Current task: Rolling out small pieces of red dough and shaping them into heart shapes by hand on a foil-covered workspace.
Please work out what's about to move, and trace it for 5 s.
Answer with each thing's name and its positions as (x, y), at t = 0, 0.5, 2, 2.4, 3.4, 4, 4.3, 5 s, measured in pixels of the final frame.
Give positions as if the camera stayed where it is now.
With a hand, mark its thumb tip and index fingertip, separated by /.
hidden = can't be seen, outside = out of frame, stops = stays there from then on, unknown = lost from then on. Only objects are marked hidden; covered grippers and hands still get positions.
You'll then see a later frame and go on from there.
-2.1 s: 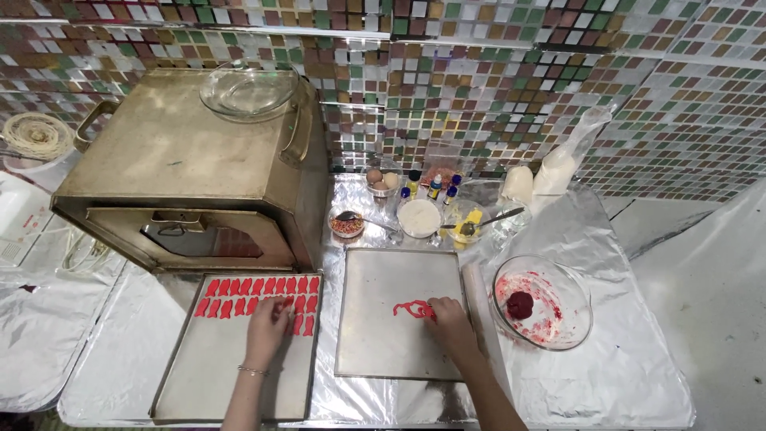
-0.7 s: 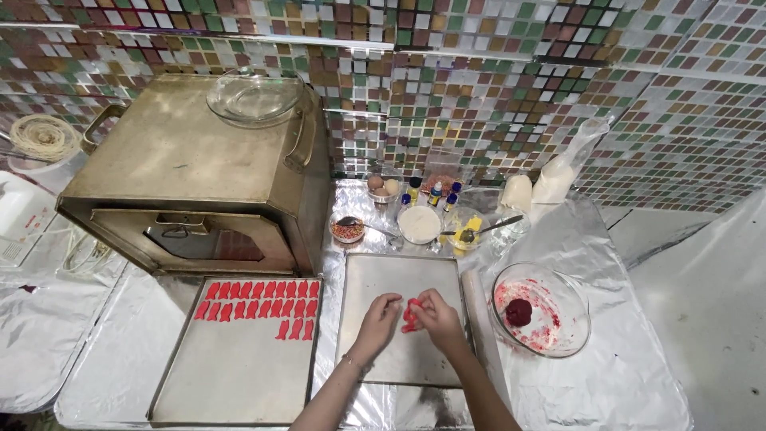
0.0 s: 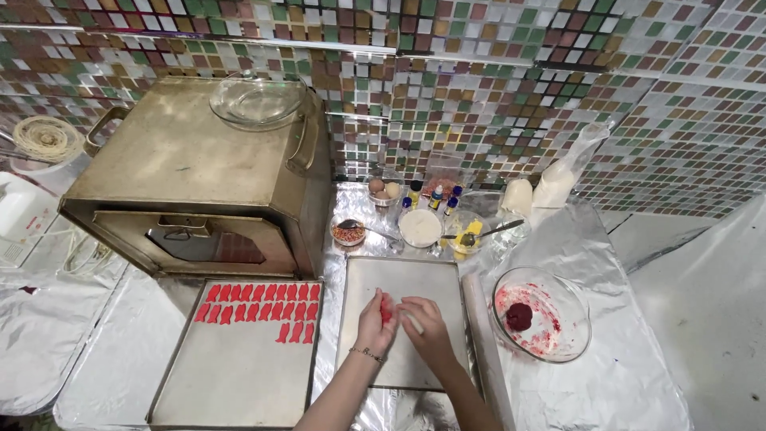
small piece of bright red dough: (388, 311) (390, 309) hidden (397, 334) (409, 325) (406, 324) (406, 323) (413, 325)
left hand: (375, 290)/(384, 297) (378, 288)/(396, 293) (377, 305)/(385, 332) (382, 304)/(407, 314) (397, 321)/(410, 323) (397, 319)/(410, 326) (397, 316)/(408, 325) (402, 320)/(412, 324)
right hand: (402, 318)/(399, 306) (412, 306)/(399, 305) (418, 316)/(413, 305) (393, 353)/(392, 323) (406, 332)/(404, 315) stops

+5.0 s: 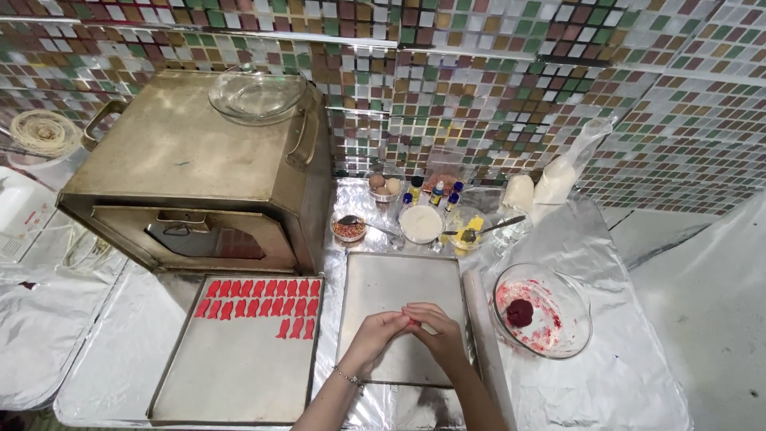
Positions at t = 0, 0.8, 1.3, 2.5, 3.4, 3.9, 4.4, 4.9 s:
small piece of bright red dough: (414, 321) (386, 311) (390, 321) (385, 317) (389, 317) (398, 322) stops
plastic-wrapped white rolling pin: (485, 333) (485, 333) (485, 333) (494, 345) (476, 338) (431, 324) (407, 311) (403, 307)
small metal cookie cutter: (426, 310) (426, 310) (426, 310) (467, 356) hidden hidden (473, 361) (473, 361)
left hand: (403, 317)/(413, 320) (392, 317)/(388, 308) (395, 329)/(392, 318) (388, 325)/(384, 311) (391, 327)/(386, 309) (393, 303)/(407, 278) (379, 323)/(379, 291) (368, 311)/(363, 284)
right hand: (407, 328)/(405, 312) (454, 338)/(459, 324) (470, 346)/(475, 331) (467, 364)/(474, 357) (476, 364)/(483, 353) (442, 336)/(423, 329) (428, 334)/(427, 305) (418, 322)/(412, 295)

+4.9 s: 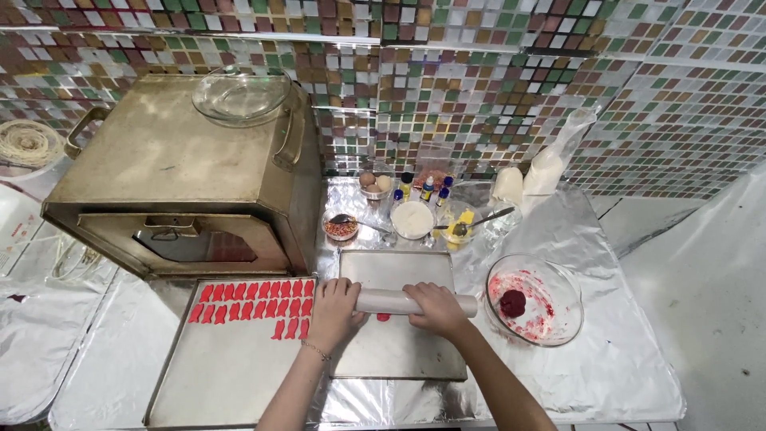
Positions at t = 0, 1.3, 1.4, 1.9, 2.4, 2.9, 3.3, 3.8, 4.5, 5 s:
plastic-wrapped white rolling pin: (396, 303) (391, 302) (391, 303) (391, 303) (392, 309) (393, 315) (393, 327) (393, 335) (393, 308) (392, 307)
left hand: (363, 309)/(357, 282) (369, 276)/(359, 261) (371, 281)/(361, 266) (371, 285)/(362, 270) (374, 292)/(364, 275) (374, 307)/(364, 285) (376, 331)/(366, 305) (377, 354)/(366, 324) (377, 297)/(367, 273) (378, 294)/(366, 270)
right hand: (414, 317)/(407, 291) (407, 315)/(399, 289) (408, 318)/(400, 292) (404, 286)/(414, 274) (405, 297)/(414, 280) (408, 313)/(413, 290) (406, 339)/(415, 310) (407, 364)/(419, 330) (403, 302)/(412, 276) (404, 299)/(414, 273)

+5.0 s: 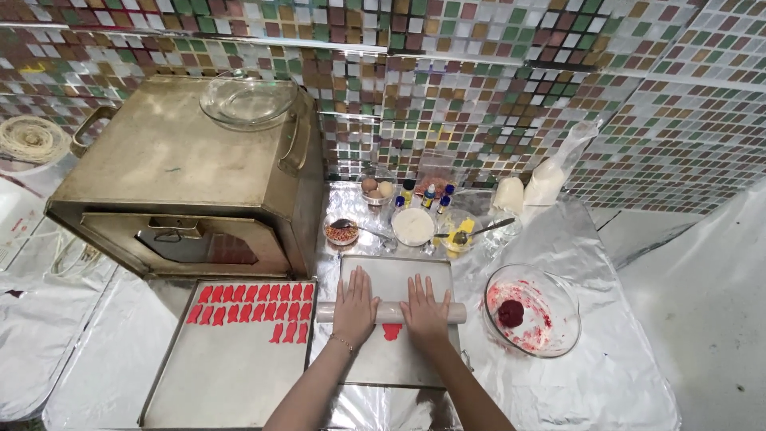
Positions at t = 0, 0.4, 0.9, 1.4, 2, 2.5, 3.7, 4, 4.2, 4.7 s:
plastic-wrapped white rolling pin: (390, 312) (391, 326) (392, 341) (391, 324) (391, 307) (391, 322) (392, 336) (391, 321) (391, 316) (392, 304)
left hand: (376, 299)/(365, 275) (376, 328)/(365, 303) (376, 363)/(365, 331) (379, 327)/(368, 301) (379, 288)/(367, 264) (379, 321)/(365, 299) (379, 354)/(365, 322) (378, 325)/(366, 296) (379, 312)/(367, 286) (382, 287)/(369, 263)
right hand: (402, 305)/(412, 280) (402, 337)/(415, 307) (403, 372)/(417, 338) (396, 336)/(413, 304) (399, 293)/(411, 269) (400, 328)/(413, 300) (400, 361)/(414, 329) (399, 329)/(413, 301) (399, 315)/(412, 289) (395, 294)/(407, 269)

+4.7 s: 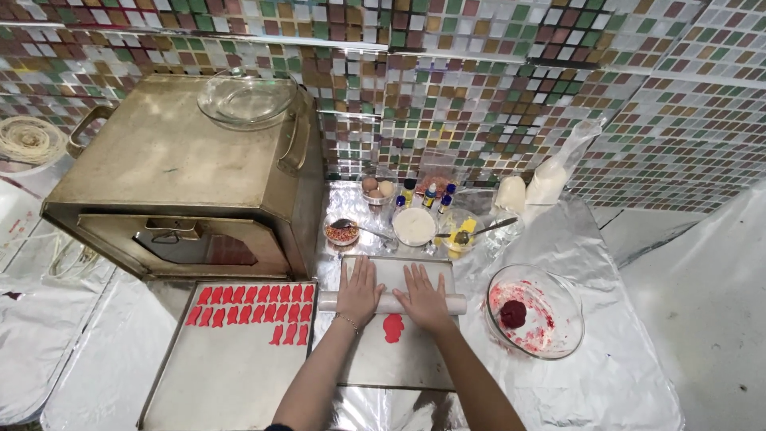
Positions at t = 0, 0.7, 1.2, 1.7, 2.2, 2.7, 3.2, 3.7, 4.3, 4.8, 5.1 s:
plastic-wrapped white rolling pin: (393, 303) (405, 293) (416, 301) (416, 300) (416, 299) (405, 302) (394, 310) (392, 313) (392, 321) (392, 334) (393, 331)
left hand: (382, 285)/(370, 261) (385, 332)/(378, 317) (392, 325)/(382, 316) (391, 321)/(389, 318) (388, 319)/(385, 314) (364, 295)/(360, 295) (375, 291)/(365, 285) (373, 291)/(361, 275) (372, 310)/(361, 290) (373, 345)/(360, 316) (375, 336)/(361, 307)
right hand: (396, 293)/(408, 267) (410, 306)/(414, 284) (413, 314)/(426, 298) (412, 313)/(426, 298) (414, 314)/(427, 297) (412, 319)/(416, 293) (403, 328)/(404, 301) (401, 299)/(414, 281) (401, 320)/(412, 298) (400, 357)/(412, 325) (398, 347)/(412, 317)

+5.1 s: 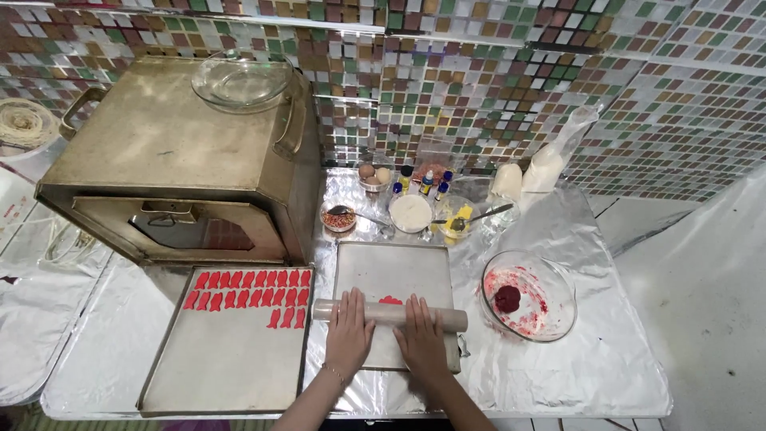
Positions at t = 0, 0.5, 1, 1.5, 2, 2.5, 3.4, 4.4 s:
plastic-wrapped white rolling pin: (390, 315) (391, 297) (392, 287) (391, 292) (390, 307) (390, 321) (391, 294) (391, 305)
left hand: (372, 320)/(358, 292) (375, 286)/(361, 263) (377, 265)/(364, 244) (376, 275)/(365, 252) (373, 311)/(362, 286) (372, 339)/(360, 308) (377, 284)/(367, 262) (375, 308)/(363, 286)
right hand: (395, 330)/(409, 301) (398, 294)/(410, 271) (399, 271)/(412, 248) (398, 280)/(411, 256) (395, 317)/(409, 291) (394, 347)/(410, 315) (398, 286)/(411, 264) (397, 311)/(410, 285)

